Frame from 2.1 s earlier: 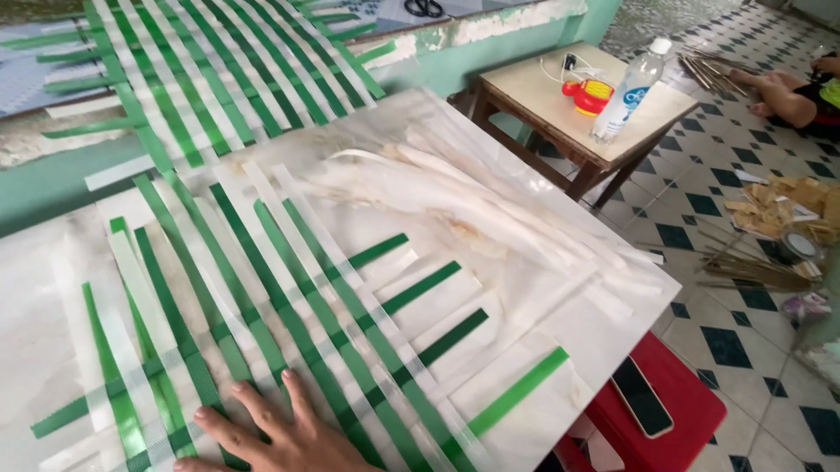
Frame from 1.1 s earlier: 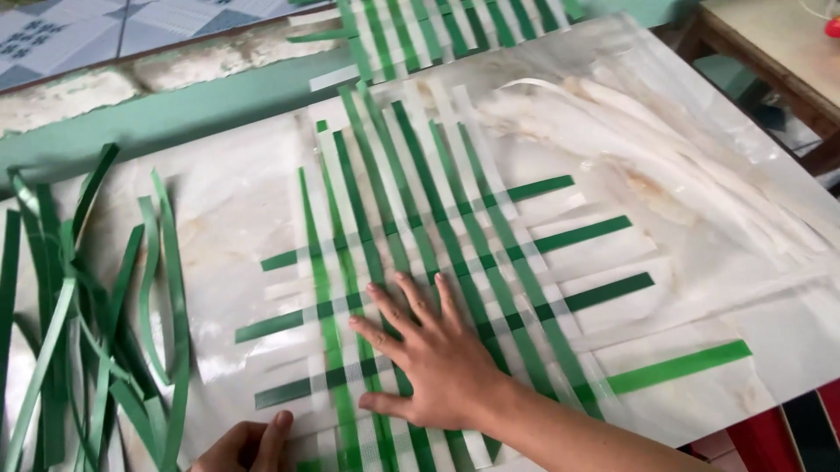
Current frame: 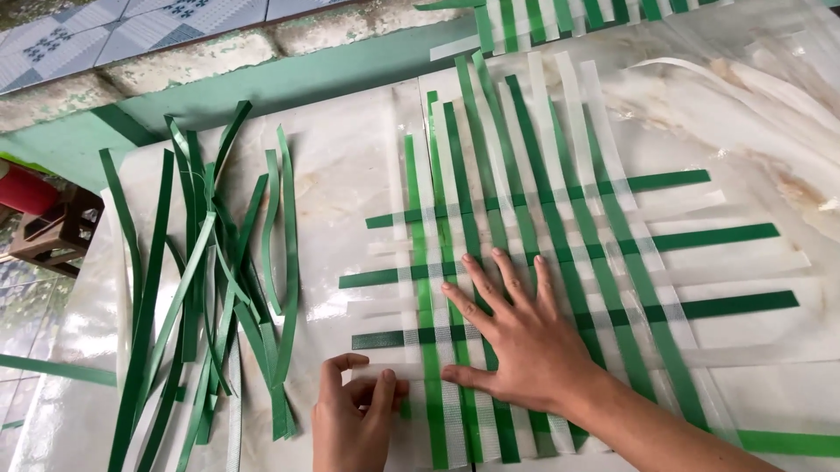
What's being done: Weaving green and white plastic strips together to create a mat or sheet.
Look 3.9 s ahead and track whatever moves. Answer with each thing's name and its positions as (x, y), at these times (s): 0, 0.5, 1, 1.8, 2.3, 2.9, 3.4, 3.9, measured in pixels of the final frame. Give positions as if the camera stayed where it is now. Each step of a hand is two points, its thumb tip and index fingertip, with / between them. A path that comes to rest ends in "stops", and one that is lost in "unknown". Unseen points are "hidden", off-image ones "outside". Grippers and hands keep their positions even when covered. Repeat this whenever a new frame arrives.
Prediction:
translucent white plastic strip: (650, 366) (653, 363) (652, 362) (640, 343) (608, 345) (591, 351) (586, 364) (580, 375)
left hand: (389, 372)/(369, 368) (383, 371)/(366, 376) (388, 372)/(371, 372) (386, 372)/(367, 379) (369, 366)/(362, 377) (329, 375)/(320, 385) unknown
right hand: (441, 379)/(440, 282) (441, 396)/(440, 284) (402, 402)/(390, 322) (416, 357)/(396, 287) (432, 379)/(400, 286) (433, 382)/(399, 288) (461, 367)/(412, 285) (441, 379)/(406, 290)

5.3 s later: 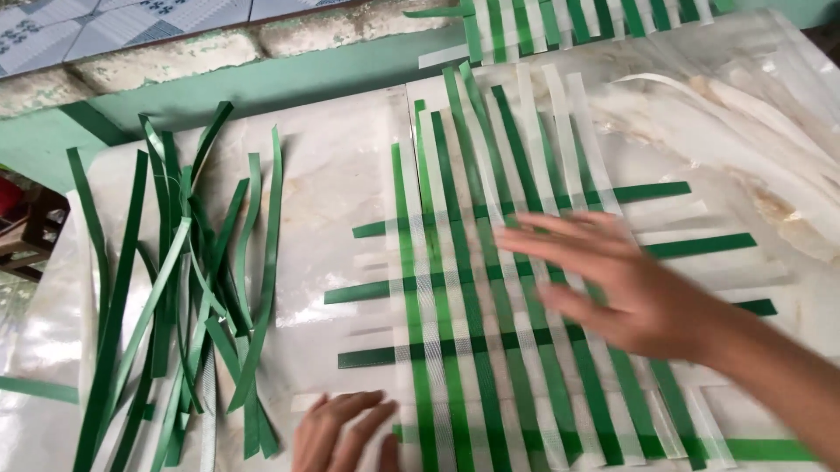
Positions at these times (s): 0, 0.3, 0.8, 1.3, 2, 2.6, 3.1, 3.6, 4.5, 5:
bright green plastic strip: (630, 446) (630, 446) (630, 446) (630, 446) (630, 446) (630, 446) (630, 446) (602, 432) hidden hidden
left hand: (396, 431)/(395, 404) (503, 394)/(503, 348) (503, 364)/(498, 380) (506, 444)/(506, 364) (491, 455)/(491, 364) (478, 424)/(493, 362) (506, 430)/(501, 363) (582, 419)/(513, 342) (585, 418)/(524, 343) (493, 404)/(504, 357)
right hand: (539, 290)/(498, 235) (647, 388)/(606, 297) (597, 385)/(565, 316) (609, 449)/(571, 311) (603, 465)/(562, 346) (606, 441)/(569, 350) (607, 417)/(582, 331) (799, 440)/(779, 388) unknown

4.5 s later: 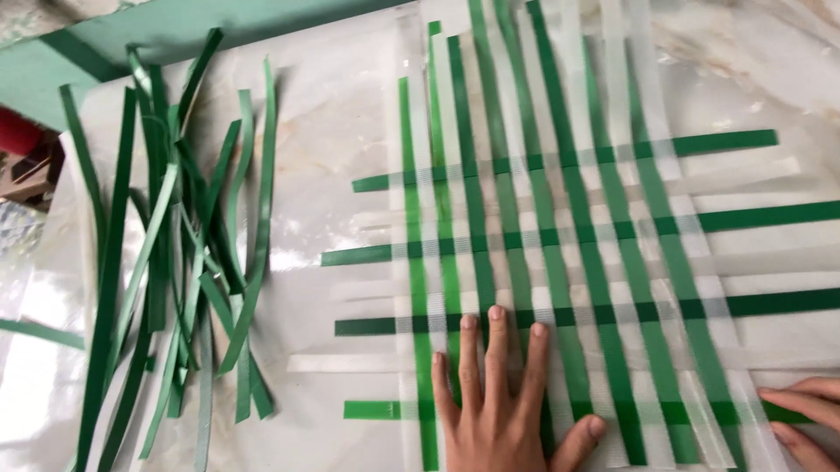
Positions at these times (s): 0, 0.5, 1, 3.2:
left hand: (608, 417)/(542, 324) (500, 387)/(517, 336) (484, 410)/(514, 338) (495, 386)/(509, 332)

